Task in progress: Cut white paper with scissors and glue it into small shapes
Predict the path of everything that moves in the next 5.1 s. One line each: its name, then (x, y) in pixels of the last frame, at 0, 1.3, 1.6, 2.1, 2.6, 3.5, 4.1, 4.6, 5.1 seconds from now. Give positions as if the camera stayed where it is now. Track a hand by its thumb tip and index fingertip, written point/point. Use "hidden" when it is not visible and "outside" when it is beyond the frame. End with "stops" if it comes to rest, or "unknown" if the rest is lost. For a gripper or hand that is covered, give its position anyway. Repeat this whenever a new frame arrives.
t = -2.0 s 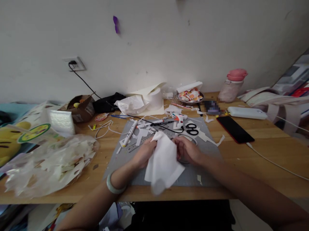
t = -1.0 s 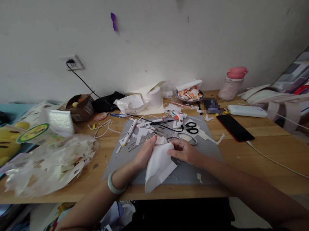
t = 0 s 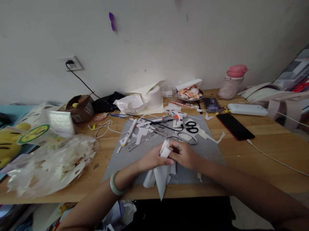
white tissue: (161, 170) (156, 175) (158, 177) (160, 176) (159, 168) (159, 168) (160, 174) stops
left hand: (175, 163)/(176, 150) (171, 153)/(166, 163) (171, 162)/(164, 173) (167, 162)/(165, 170) (161, 153)/(164, 159) (164, 150)/(166, 156) (166, 162)/(168, 169) (164, 156)/(158, 164) (167, 157)/(169, 160)
right hand: (166, 153)/(167, 154) (166, 151)/(171, 153) (170, 155)/(172, 159) (172, 150)/(170, 157) (173, 143)/(171, 150) (170, 146)/(165, 146) (169, 155)/(169, 160) (172, 148)/(172, 154) (167, 147)/(169, 153)

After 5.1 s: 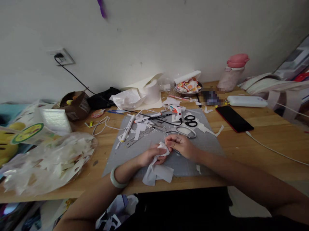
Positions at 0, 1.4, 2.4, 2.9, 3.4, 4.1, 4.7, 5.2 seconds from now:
left hand: (166, 152)/(168, 155) (170, 158)/(163, 166) (167, 156)/(169, 162) (166, 155)/(158, 161) (166, 154)/(160, 162) (167, 162)/(160, 170) (167, 158)/(157, 167) (166, 157)/(158, 166)
right hand: (165, 142)/(168, 148) (164, 150)/(165, 151) (164, 151)/(168, 152) (171, 133)/(176, 138) (168, 135)/(172, 145) (168, 151)/(170, 156) (167, 153)/(170, 155) (167, 151)/(168, 152)

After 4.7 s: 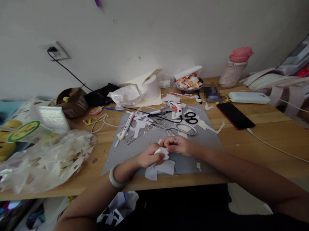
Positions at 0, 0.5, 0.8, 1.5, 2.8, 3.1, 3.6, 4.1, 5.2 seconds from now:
right hand: (166, 151)/(170, 152) (167, 148)/(167, 149) (167, 147)/(165, 151) (166, 148)/(167, 151) (174, 131)/(176, 137) (166, 148)/(167, 148) (174, 128)/(176, 136) (165, 147)/(169, 151) (164, 149)/(165, 150)

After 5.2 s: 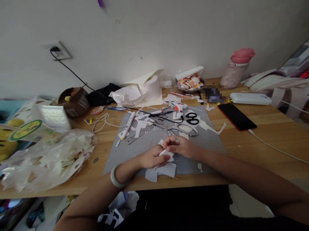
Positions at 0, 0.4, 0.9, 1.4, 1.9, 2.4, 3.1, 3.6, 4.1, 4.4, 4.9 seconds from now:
left hand: (171, 156)/(160, 166) (173, 157)/(160, 166) (172, 156)/(160, 166) (174, 156)/(162, 166) (172, 155)/(161, 165) (166, 149)/(164, 156) (170, 151)/(166, 159) (165, 152)/(167, 155) (169, 149)/(162, 158) (169, 156)/(160, 163) (172, 145)/(168, 151)
right hand: (165, 149)/(166, 150) (166, 141)/(168, 150) (165, 146)/(167, 147) (165, 144)/(167, 149) (172, 131)/(175, 139) (170, 146)/(167, 141) (168, 150)/(173, 150) (168, 141)/(168, 146) (167, 147)/(164, 144) (163, 151)/(168, 152) (167, 139)/(173, 145)

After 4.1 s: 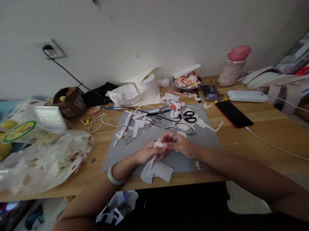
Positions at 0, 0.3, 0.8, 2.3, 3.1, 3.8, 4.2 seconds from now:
left hand: (167, 148)/(160, 157) (167, 155)/(158, 162) (170, 144)/(166, 150) (163, 140)/(159, 150) (165, 143)/(165, 153) (164, 141)/(159, 151) (163, 138)/(158, 150)
right hand: (164, 147)/(162, 143) (161, 150)/(166, 151) (165, 138)/(171, 143) (168, 130)/(172, 137) (167, 138)/(170, 143) (165, 135)/(167, 140) (165, 138)/(162, 138)

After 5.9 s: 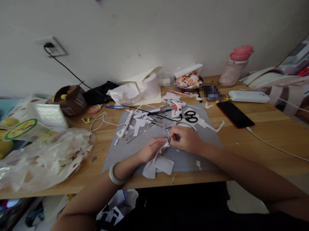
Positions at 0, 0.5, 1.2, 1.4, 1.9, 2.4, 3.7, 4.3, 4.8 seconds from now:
left hand: (167, 141)/(162, 152) (167, 141)/(163, 152) (166, 141)/(162, 153) (166, 140)/(163, 152) (166, 141)/(164, 152) (172, 147)/(164, 153) (169, 148)/(162, 152) (169, 147)/(161, 151) (168, 143)/(162, 152)
right hand: (172, 139)/(173, 140) (170, 145)/(170, 146) (173, 134)/(172, 135) (170, 147)/(167, 145) (171, 147)/(169, 146) (171, 145)/(172, 146) (170, 144)/(171, 146) (169, 141)/(167, 141) (170, 143)/(170, 145)

